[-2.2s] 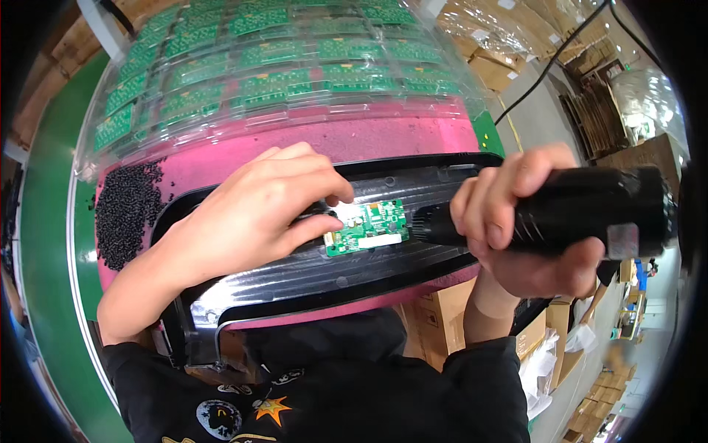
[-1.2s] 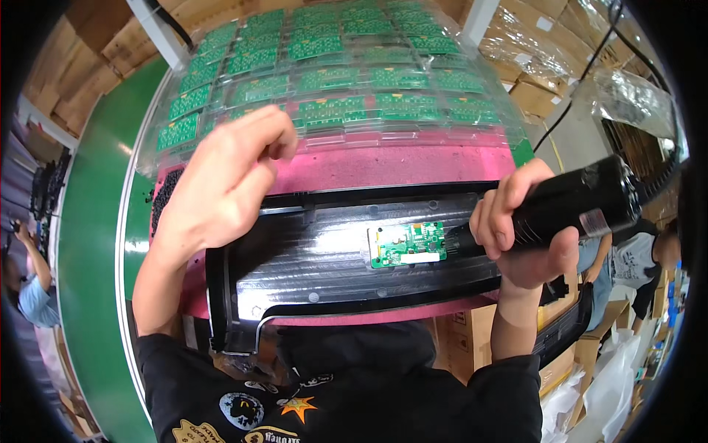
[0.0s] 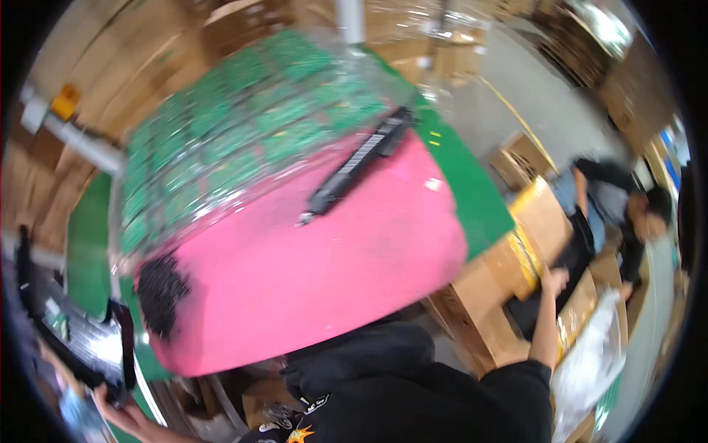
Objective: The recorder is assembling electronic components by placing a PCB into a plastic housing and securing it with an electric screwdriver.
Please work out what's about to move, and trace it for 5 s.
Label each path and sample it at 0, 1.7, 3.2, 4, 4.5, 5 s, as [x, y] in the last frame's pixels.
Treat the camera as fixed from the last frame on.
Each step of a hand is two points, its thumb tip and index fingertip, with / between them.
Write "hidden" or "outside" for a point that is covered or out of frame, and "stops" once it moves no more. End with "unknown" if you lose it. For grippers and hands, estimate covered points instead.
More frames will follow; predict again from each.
black electric screwdriver: [358, 164] [358, 164] [358, 164] [358, 164] [383, 146] [342, 120]
black plastic housing with green circuit board: [73, 332] [117, 410] stops
black plastic housing: [555, 277] [299, 294] [283, 304] stops
green circuit board: hidden [298, 67] [316, 273] stops
left hand: [99, 388]/[97, 379] [238, 274]/[238, 256] [295, 308]/[292, 265] [285, 295]/[274, 260] [190, 289]/[186, 276] [180, 277]/[180, 270]
right hand: [542, 261]/[559, 267] [331, 70]/[302, 51] [367, 274]/[348, 234] [382, 241]/[370, 180] [397, 120]/[391, 105] [319, 98]/[305, 94]

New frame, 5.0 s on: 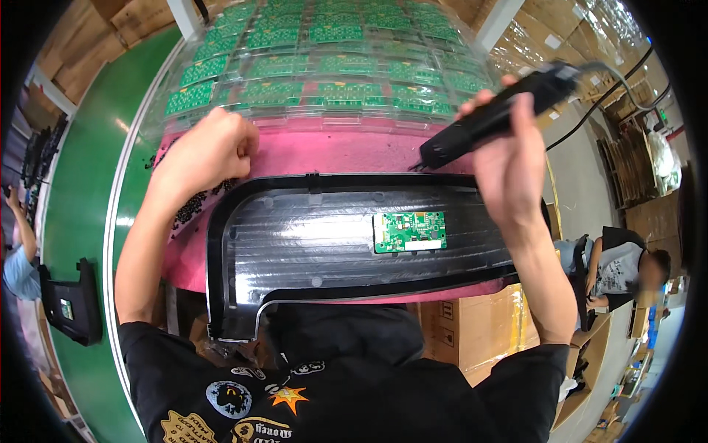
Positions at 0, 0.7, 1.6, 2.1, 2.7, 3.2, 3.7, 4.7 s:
black electric screwdriver: [496, 117] [526, 203] [534, 176] [530, 165] [521, 162] [488, 176] [474, 171] [464, 146]
left hand: [240, 160]/[245, 152] [388, 209]/[400, 185] [379, 204]/[397, 176] [367, 214]/[383, 200] [335, 225]/[380, 224] [385, 192]/[400, 165] [380, 194]/[406, 158] [317, 152]/[323, 144]
right hand: [526, 95]/[503, 81] [653, 276]/[622, 179] [608, 208]/[540, 134] [584, 163]/[515, 133] [561, 159]/[498, 126] [636, 226]/[599, 140] [633, 219]/[565, 120] [447, 146]/[417, 127]

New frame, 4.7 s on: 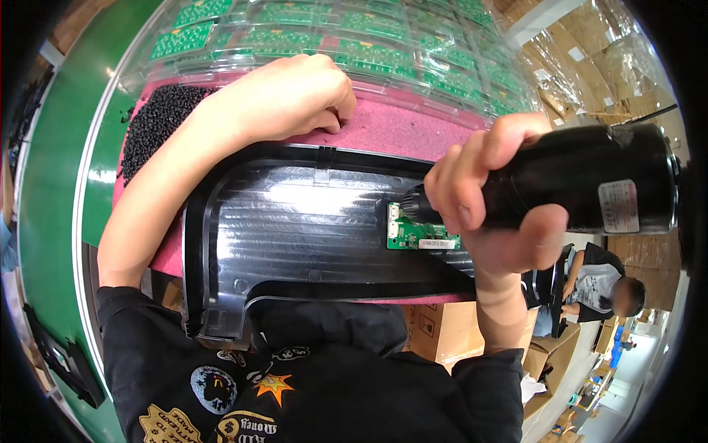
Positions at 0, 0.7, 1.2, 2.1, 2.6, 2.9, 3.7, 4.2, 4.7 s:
black electric screwdriver: [548, 183] [570, 236] [561, 232] [546, 254] [548, 251] [548, 260] [535, 257] [541, 265] [546, 262]
left hand: [328, 123]/[336, 114] [395, 208]/[406, 188] [394, 212]/[398, 189] [394, 192]/[387, 173] [373, 215]/[387, 196] [372, 212]/[383, 195] [373, 209]/[377, 191] [390, 235]/[399, 210] [394, 209]/[402, 194]

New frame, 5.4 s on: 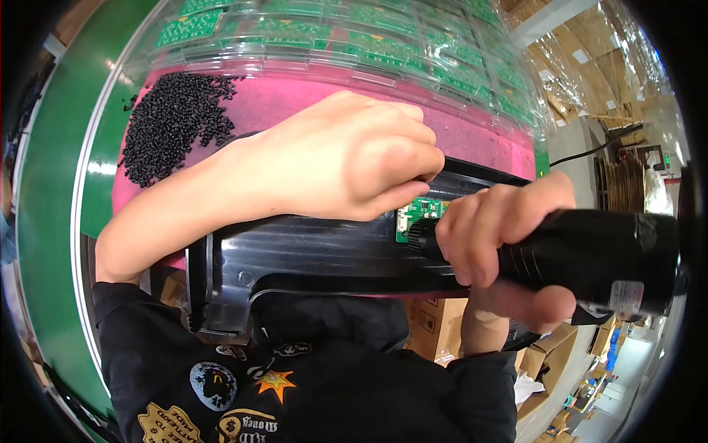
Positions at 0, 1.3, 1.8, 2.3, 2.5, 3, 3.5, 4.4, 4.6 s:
black electric screwdriver: [553, 253] [560, 266] [586, 258] [580, 255] [579, 258] [553, 190] [495, 143] stops
black plastic housing: [360, 238] [360, 238] [360, 238] [360, 238] [360, 238] [364, 219] [396, 219] [48, 148] [37, 188]
black plastic housing: hidden hidden hidden hidden hidden [526, 334] [526, 334] [526, 334] [510, 330]
green circuit board: [420, 217] [420, 217] [420, 217] [420, 217] [420, 217] [420, 217] [457, 241] hidden hidden
left hand: [409, 184]/[415, 169] [406, 213]/[413, 202] [393, 191]/[427, 166] [394, 192]/[420, 176] [393, 196]/[417, 178] [276, 155]/[280, 132] [165, 226]/[141, 214] [31, 183]/[33, 179] [27, 182]/[24, 184]
right hand: [571, 353]/[521, 220] [627, 381]/[645, 268] [631, 312]/[598, 223] [617, 298]/[586, 226] [606, 302]/[574, 223] [605, 171]/[582, 158] [615, 410]/[654, 353] [527, 293]/[541, 302] [499, 314]/[502, 323]

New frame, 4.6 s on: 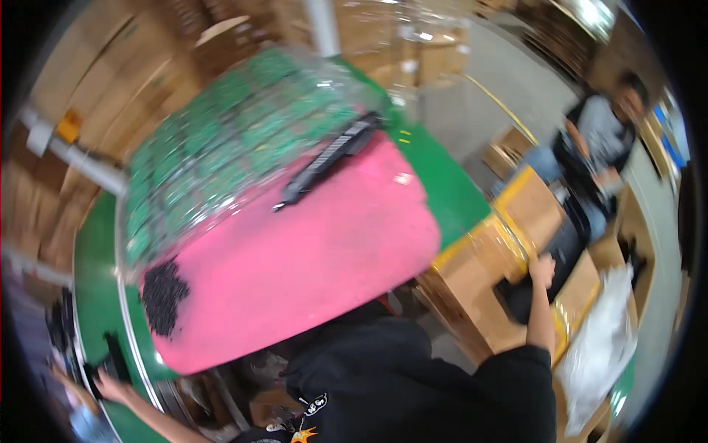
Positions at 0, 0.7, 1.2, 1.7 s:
black plastic housing: [553, 257] [387, 246] [236, 294] [236, 292]
left hand: [98, 369]/[96, 373] [210, 228]/[216, 217] [235, 268]/[228, 257] [232, 268]/[223, 259]
right hand: [533, 253]/[545, 257] [502, 265]/[489, 254] [234, 151]/[211, 132] [182, 131]/[168, 94]

